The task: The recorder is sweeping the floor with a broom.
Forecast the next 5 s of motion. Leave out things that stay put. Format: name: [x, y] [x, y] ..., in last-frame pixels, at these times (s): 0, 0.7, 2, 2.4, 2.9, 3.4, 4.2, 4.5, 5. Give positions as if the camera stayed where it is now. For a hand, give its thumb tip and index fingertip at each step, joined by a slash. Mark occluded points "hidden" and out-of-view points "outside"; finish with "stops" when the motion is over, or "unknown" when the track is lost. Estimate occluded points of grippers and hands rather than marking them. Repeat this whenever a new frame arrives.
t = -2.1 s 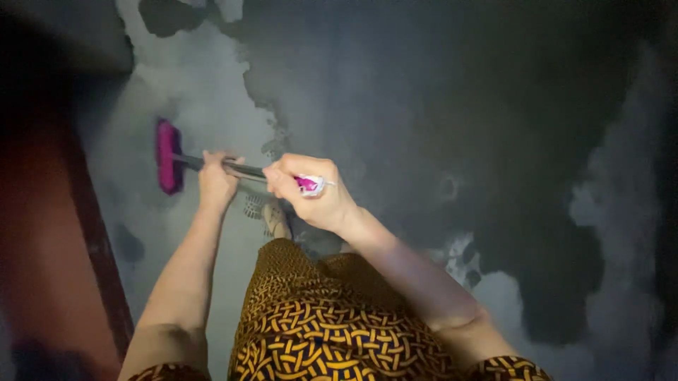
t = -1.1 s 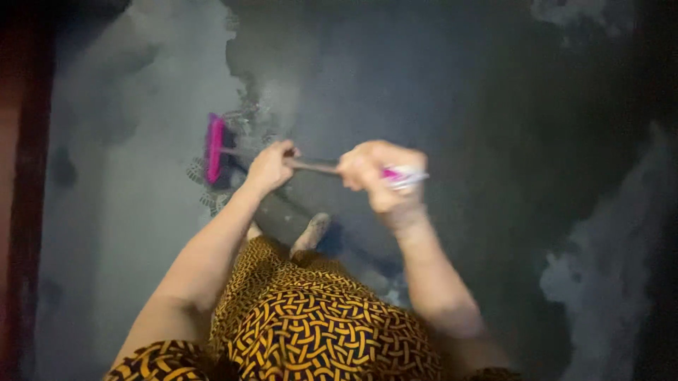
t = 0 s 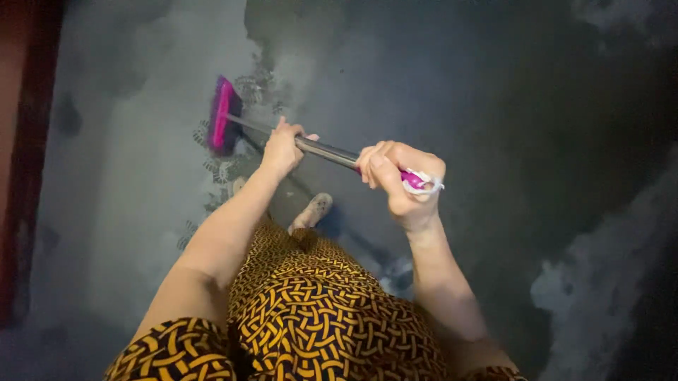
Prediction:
broom with pink head and metal handle: [309, 146] [403, 148] [337, 93] [328, 104] [452, 145] [293, 97] [390, 132] [331, 155] [365, 172]
left hand: [319, 139]/[307, 139] [390, 151]/[399, 138] [335, 111]/[332, 77] [322, 97]/[322, 81] [442, 149]/[453, 140] [312, 88]/[281, 63] [384, 129]/[386, 120] [331, 153]/[332, 141] [376, 165]/[379, 159]
right hand: [382, 160]/[388, 188] [542, 175]/[530, 199] [451, 131]/[434, 153] [386, 116]/[373, 132] [565, 142]/[556, 180] [338, 140]/[330, 142] [499, 135]/[490, 167] [355, 148]/[377, 182] [395, 171]/[418, 210]

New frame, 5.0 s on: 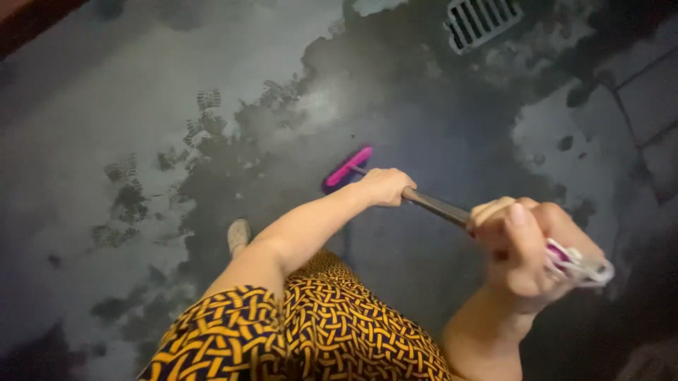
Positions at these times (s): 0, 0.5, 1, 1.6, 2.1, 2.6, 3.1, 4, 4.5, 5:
broom with pink head and metal handle: [415, 197] [305, 171] [412, 197] [322, 161] [431, 196] [311, 174] [411, 196] [394, 190] [448, 216] [410, 204]
left hand: [402, 199]/[406, 197] [305, 166]/[304, 165] [398, 198]/[407, 197] [311, 160]/[311, 156] [413, 200]/[420, 197] [295, 172]/[296, 170] [389, 202]/[402, 195] [369, 190]/[372, 191] [416, 223]/[426, 218] [379, 205]/[388, 202]
right hand: [515, 204]/[509, 244] [358, 182]/[360, 202] [512, 213]/[511, 251] [384, 166]/[377, 185] [529, 188]/[532, 227] [390, 185]/[379, 196] [482, 175]/[484, 212] [512, 218]/[477, 217] [610, 236]/[595, 258] [511, 221]/[505, 248]

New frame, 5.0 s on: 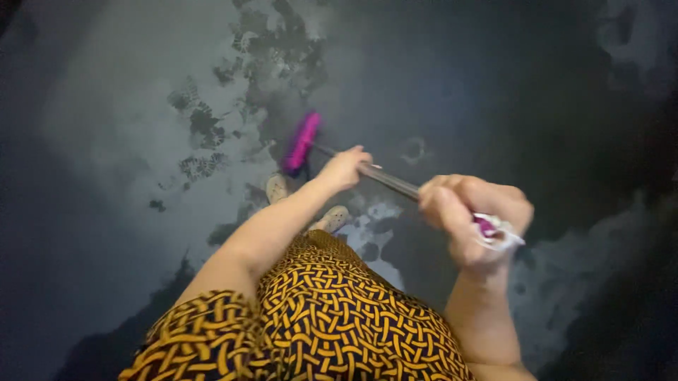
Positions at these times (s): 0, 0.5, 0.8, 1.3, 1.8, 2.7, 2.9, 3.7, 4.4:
broom with pink head and metal handle: [371, 171] [364, 157] [281, 135] [402, 152] [330, 108] [436, 126] [385, 97] [450, 127] [363, 87]
left hand: [357, 171]/[366, 165] [352, 162]/[361, 152] [296, 129]/[284, 126] [401, 158]/[418, 153] [332, 101]/[328, 98] [422, 131]/[440, 116] [376, 97]/[381, 82] [432, 125]/[447, 120] [355, 82]/[353, 79]
right hand: [446, 190]/[446, 224] [478, 184]/[478, 210] [317, 166]/[315, 171] [409, 133]/[415, 161] [423, 110]/[413, 131] [506, 97]/[492, 136] [485, 110]/[470, 141] [522, 131]/[505, 161] [423, 87]/[415, 110]

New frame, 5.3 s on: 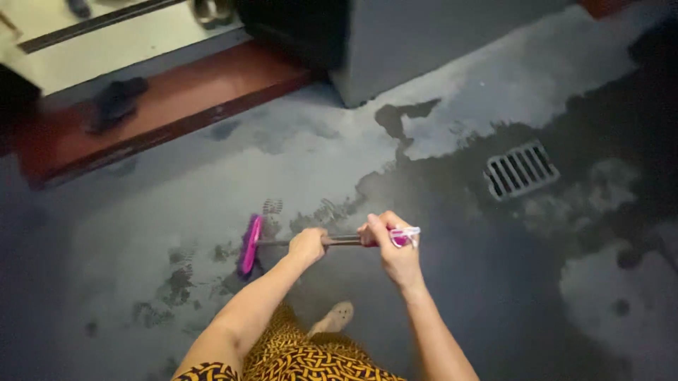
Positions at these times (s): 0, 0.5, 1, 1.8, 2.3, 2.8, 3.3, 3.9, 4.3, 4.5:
broom with pink head and metal handle: [333, 240] [415, 230] [323, 257] [349, 245] [290, 272] [341, 259] [248, 292] [302, 259] [251, 300] [285, 273]
left hand: [326, 241]/[326, 239] [417, 232]/[415, 229] [328, 255]/[323, 257] [361, 231]/[360, 232] [297, 246]/[302, 259] [366, 241]/[361, 244] [264, 261]/[270, 272] [328, 233]/[325, 241] [272, 272]/[273, 289] [307, 241]/[313, 255]
right hand: [371, 218]/[373, 236] [429, 214]/[432, 233] [354, 233]/[370, 250] [371, 253]/[386, 278] [310, 262]/[310, 272] [335, 260]/[367, 284] [238, 308]/[263, 312] [295, 263]/[331, 291] [249, 305]/[265, 312] [261, 282]/[281, 294]

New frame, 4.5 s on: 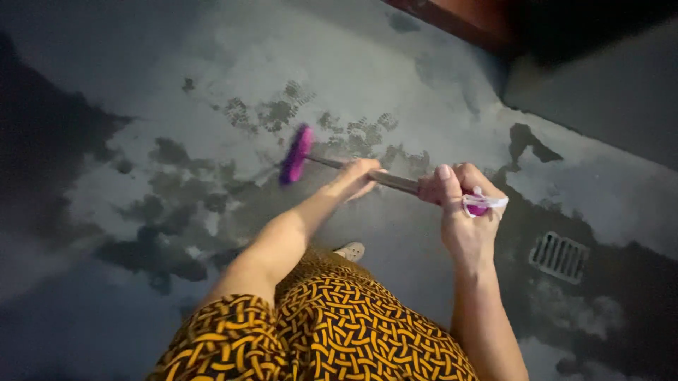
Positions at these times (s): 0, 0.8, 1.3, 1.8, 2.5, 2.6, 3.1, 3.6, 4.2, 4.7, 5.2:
broom with pink head and metal handle: [381, 178] [335, 151] [427, 172] [356, 148] [442, 167] [438, 159] [299, 97] [378, 107] [486, 203] [445, 194] [446, 210]
left hand: [383, 169]/[377, 184] [336, 140]/[327, 151] [416, 168]/[411, 173] [355, 139]/[343, 144] [422, 163]/[420, 167] [419, 150]/[411, 158] [285, 81]/[285, 86] [361, 100]/[358, 102] [450, 209]/[447, 203] [419, 184]/[411, 193] [414, 217]/[411, 206]
right hand: [444, 168]/[441, 192] [406, 157]/[405, 178] [488, 171]/[477, 186] [426, 155]/[427, 177] [541, 169]/[528, 195] [539, 169]/[527, 196] [351, 114]/[342, 118] [452, 124]/[433, 143] [644, 243]/[605, 268] [536, 198]/[515, 222] [554, 209]/[537, 235]

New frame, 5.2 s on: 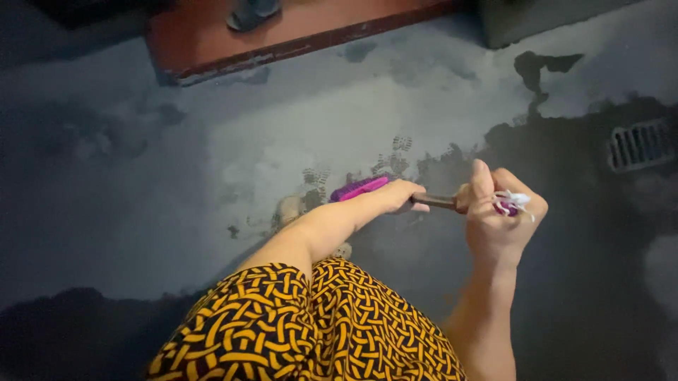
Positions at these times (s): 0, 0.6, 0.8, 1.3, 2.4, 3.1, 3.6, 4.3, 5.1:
broom with pink head and metal handle: [424, 198] [377, 174] [341, 145] [300, 123] [426, 199] [460, 252] [460, 227] [505, 302] [463, 233]
left hand: [425, 208]/[416, 200] [366, 179]/[370, 175] [332, 151]/[332, 146] [299, 126]/[295, 123] [401, 203]/[389, 195] [428, 247]/[427, 251] [417, 221]/[422, 220] [470, 301]/[468, 300] [431, 230]/[425, 222]
right hand: [477, 163]/[474, 200] [524, 189]/[500, 224] [459, 169]/[444, 195] [353, 147]/[341, 163] [521, 237]/[504, 256] [544, 271]/[533, 285] [573, 276]/[562, 279] [600, 320]/[582, 335] [546, 267]/[530, 276]

